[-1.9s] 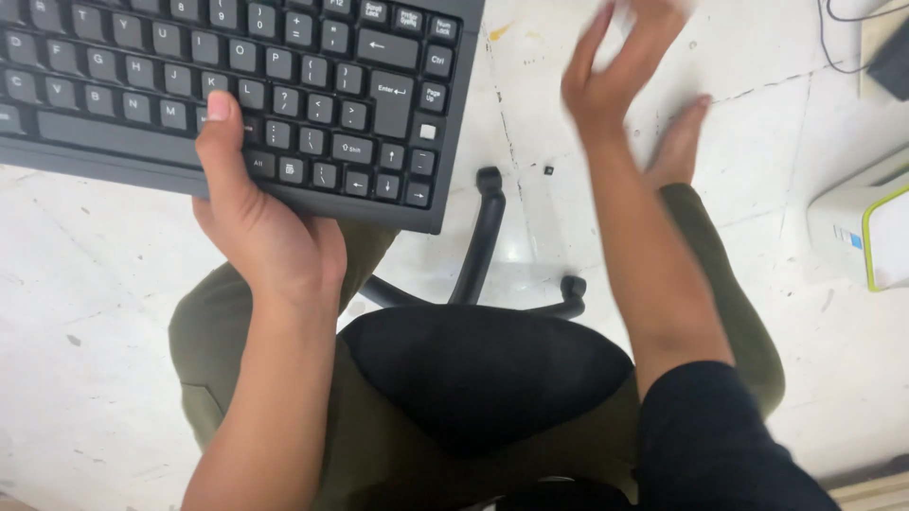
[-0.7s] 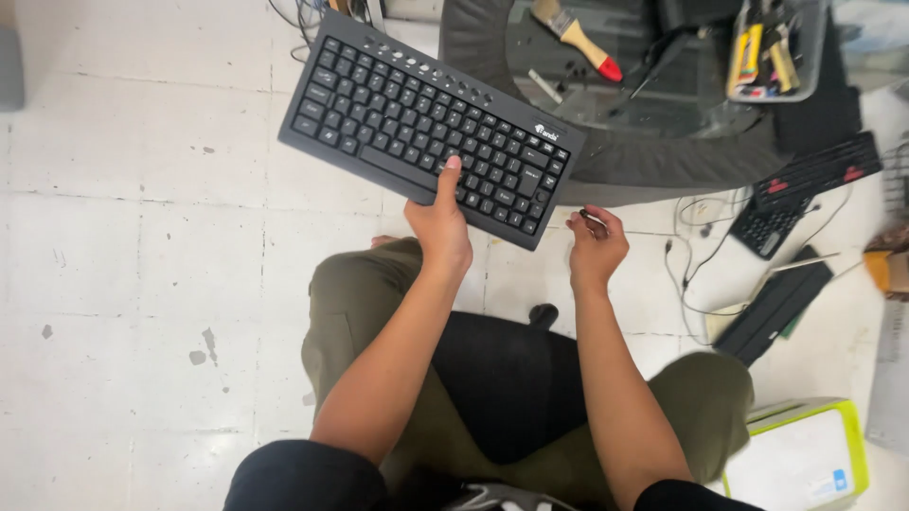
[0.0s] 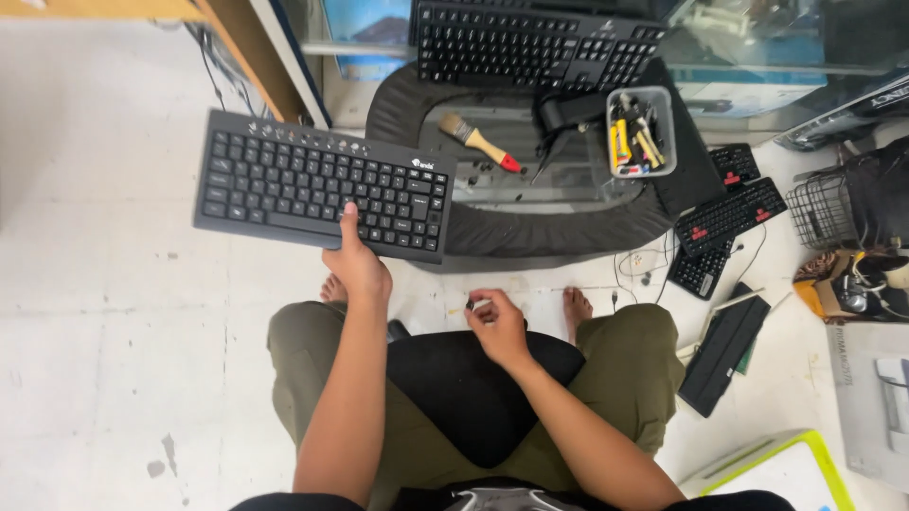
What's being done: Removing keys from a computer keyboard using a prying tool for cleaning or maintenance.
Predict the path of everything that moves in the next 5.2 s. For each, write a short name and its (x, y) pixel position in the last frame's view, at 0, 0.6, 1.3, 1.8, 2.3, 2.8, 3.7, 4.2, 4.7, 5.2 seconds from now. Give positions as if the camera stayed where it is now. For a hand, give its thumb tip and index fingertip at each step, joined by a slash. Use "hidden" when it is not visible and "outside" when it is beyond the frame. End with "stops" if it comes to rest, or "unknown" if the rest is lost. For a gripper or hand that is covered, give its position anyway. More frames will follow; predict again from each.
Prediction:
compact black keyboard: (325, 186) (357, 213) (404, 116) (417, 90) (414, 100) (409, 101) (416, 105) stops
black square keycap: (470, 304) (574, 318) (901, 319) (722, 32) (673, 73) (607, 78) (647, 90) (641, 100) (639, 104) (629, 108)
left hand: (349, 203)/(330, 231) (389, 232)/(371, 229) (452, 146)/(408, 154) (466, 110)/(413, 145) (462, 132)/(425, 138) (467, 143)/(431, 142) (464, 151)/(427, 156) (465, 144)/(429, 147) (473, 136)/(436, 140) (474, 138)/(435, 140)
right hand: (469, 309)/(474, 292) (522, 269)/(529, 253) (585, 173)/(601, 152) (544, 149)/(550, 140) (547, 154)/(545, 154) (540, 153)/(540, 143) (541, 161)/(538, 161) (540, 165)/(536, 166) (540, 171)/(537, 170) (537, 172)/(540, 159)

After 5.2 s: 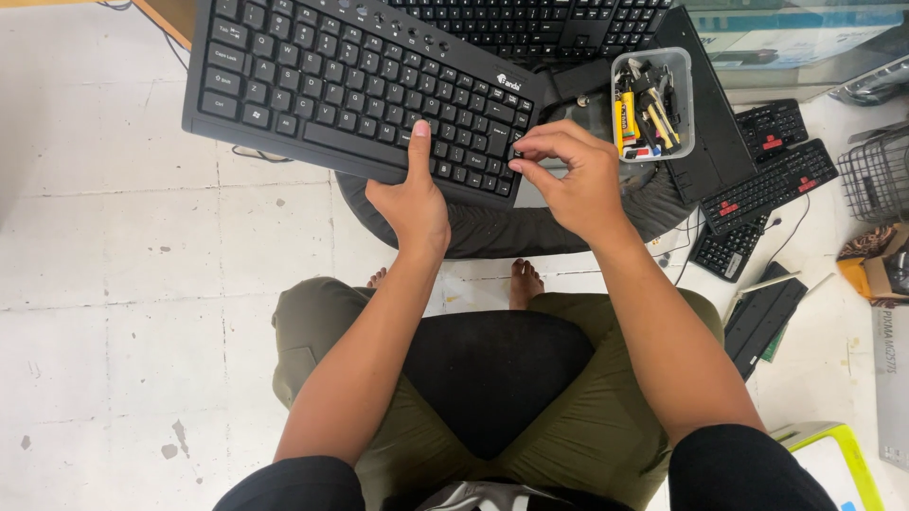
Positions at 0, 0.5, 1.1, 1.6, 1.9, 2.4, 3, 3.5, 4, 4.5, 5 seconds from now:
compact black keyboard: (364, 85) (385, 78) (371, 75) (366, 80) (360, 83) (359, 87) (362, 83) (373, 81) (364, 81) (356, 83) (355, 86)
black square keycap: (516, 155) (532, 166) (520, 155) (517, 152) (520, 148) (514, 147) (518, 147) (525, 166) (519, 153) (509, 155) (505, 153)
left hand: (429, 123)/(391, 124) (453, 143)/(409, 117) (436, 118)/(401, 104) (419, 112)/(401, 104) (414, 112)/(399, 104) (424, 113)/(418, 113) (424, 116)/(415, 109) (439, 120)/(407, 110) (435, 114)/(408, 103) (415, 116)/(398, 108) (413, 116)/(398, 109)
right hand: (514, 160)/(515, 145) (524, 173)/(567, 130) (514, 158)/(518, 145) (513, 161)/(525, 149) (519, 163)/(531, 143) (511, 155)/(520, 149) (518, 154)/(531, 139) (517, 173)/(529, 135) (517, 166)/(554, 120) (508, 162)/(515, 150) (506, 159)/(509, 152)

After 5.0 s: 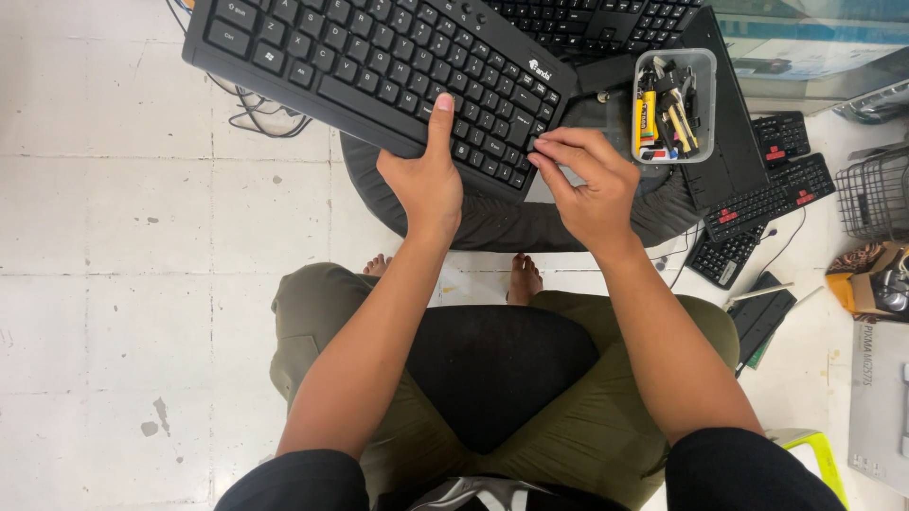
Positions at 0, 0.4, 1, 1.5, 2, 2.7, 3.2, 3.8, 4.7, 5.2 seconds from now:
compact black keyboard: (381, 60) (388, 62) (400, 56) (503, 144) (536, 202) (534, 242) (527, 228) stops
small black round button: hidden hidden hidden hidden hidden (524, 151) (524, 151) (507, 173) (484, 190) (482, 199)
left hand: (442, 98)/(423, 88) (462, 108)/(428, 96) (427, 88)/(408, 76) (482, 165)/(557, 154) (436, 158)/(490, 171) (441, 209)/(417, 249) (441, 207)/(406, 241) (436, 210)/(406, 249) (470, 209)/(468, 195) (469, 208)/(466, 197)
right hand: (532, 150)/(537, 143) (531, 156)/(531, 155) (546, 148)/(577, 107) (671, 108)/(734, 47) (649, 143)/(650, 161) (602, 200)/(619, 174) (527, 178)/(522, 173) (503, 171)/(509, 173) (495, 191)/(490, 187) (494, 198)/(493, 197)

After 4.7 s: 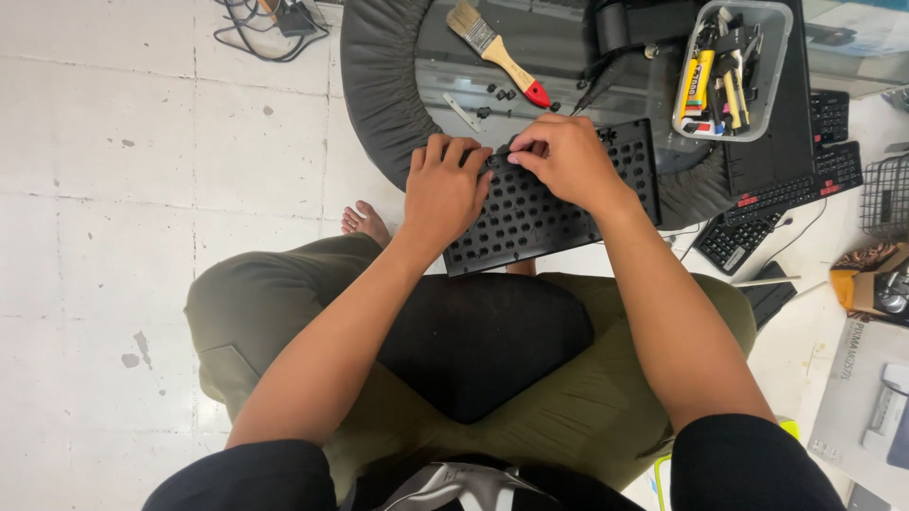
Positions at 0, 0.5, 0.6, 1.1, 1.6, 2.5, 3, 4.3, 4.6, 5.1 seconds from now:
small black round button: (555, 105) (555, 105) (555, 105) (545, 121) (530, 127) hidden hidden hidden hidden hidden
small black round button: (511, 94) (511, 94) (511, 94) (511, 94) (511, 94) (517, 96) (535, 85) (754, 102) (726, 110) (680, 123)
left hand: (488, 171)/(487, 155) (486, 170)/(484, 156) (486, 170)/(484, 157) (489, 169)/(483, 151) (490, 168)/(494, 151) (490, 166)/(499, 146) (491, 166)/(496, 142) (481, 153)/(502, 140) stops
right hand: (517, 153)/(512, 148) (515, 161)/(515, 160) (515, 161)/(515, 161) (541, 127)/(537, 119) (532, 130)/(529, 119) (525, 106)/(516, 89) (533, 89)/(532, 77) (744, 111)/(759, 98) (736, 107)/(744, 102) (762, 109)/(777, 108)

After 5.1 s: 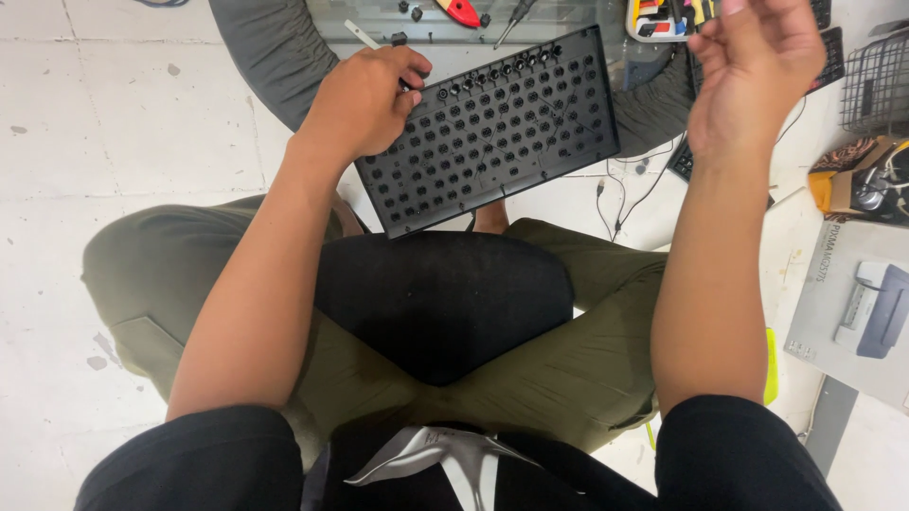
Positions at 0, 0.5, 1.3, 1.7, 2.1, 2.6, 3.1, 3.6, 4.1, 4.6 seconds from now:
small black round button: (625, 25) (571, 49) (444, 93) (445, 94) hidden hidden hidden hidden hidden hidden
small black round button: (486, 20) (486, 20) (486, 20) (486, 20) (484, 22) (483, 25) (460, 88) (463, 88) hidden hidden
left hand: (408, 95)/(422, 75) (410, 96)/(424, 77) (412, 96)/(432, 76) (411, 94)/(434, 74) (413, 96)/(432, 75) (416, 98)/(429, 80) (417, 104)/(427, 81) stops
right hand: outside (558, 59)/(583, 42) (456, 94)/(449, 92) (461, 95)/(453, 91) (501, 45)/(493, 15) (483, 33)/(482, 18) (466, 90)/(461, 86) (471, 89)/(462, 85) (521, 26)/outside (509, 18)/outside

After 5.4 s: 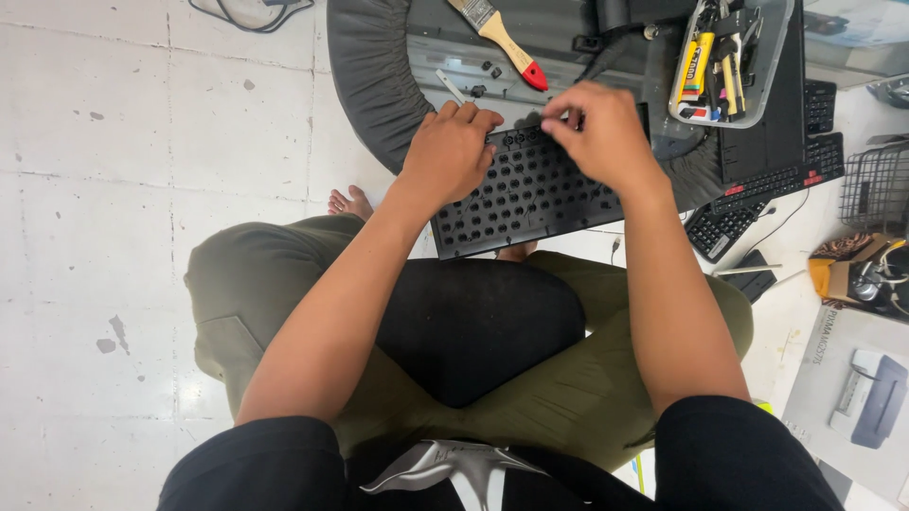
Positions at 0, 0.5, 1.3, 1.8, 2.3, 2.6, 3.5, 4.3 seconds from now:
small black round button: (496, 72) (496, 72) (496, 72) (483, 64) (575, 16) (589, 70) (603, 98) (555, 128)
small black round button: (477, 91) (477, 91) (477, 91) (477, 91) (477, 91) (498, 94) (564, 103) (538, 132)
left hand: (490, 147)/(496, 119) (495, 148)/(496, 124) (488, 151)/(493, 124) (480, 165)/(487, 130) (477, 157)/(479, 121) (501, 115)/(510, 86) (562, 113)/(561, 102) (534, 140)/(530, 125)
right hand: (546, 122)/(546, 115) (542, 133)/(542, 133) (512, 94)/(504, 78) (489, 70)/(484, 56) (570, 27)/(567, 13) (586, 74)/(592, 60) (600, 104)/(600, 91) (561, 135)/(560, 125)

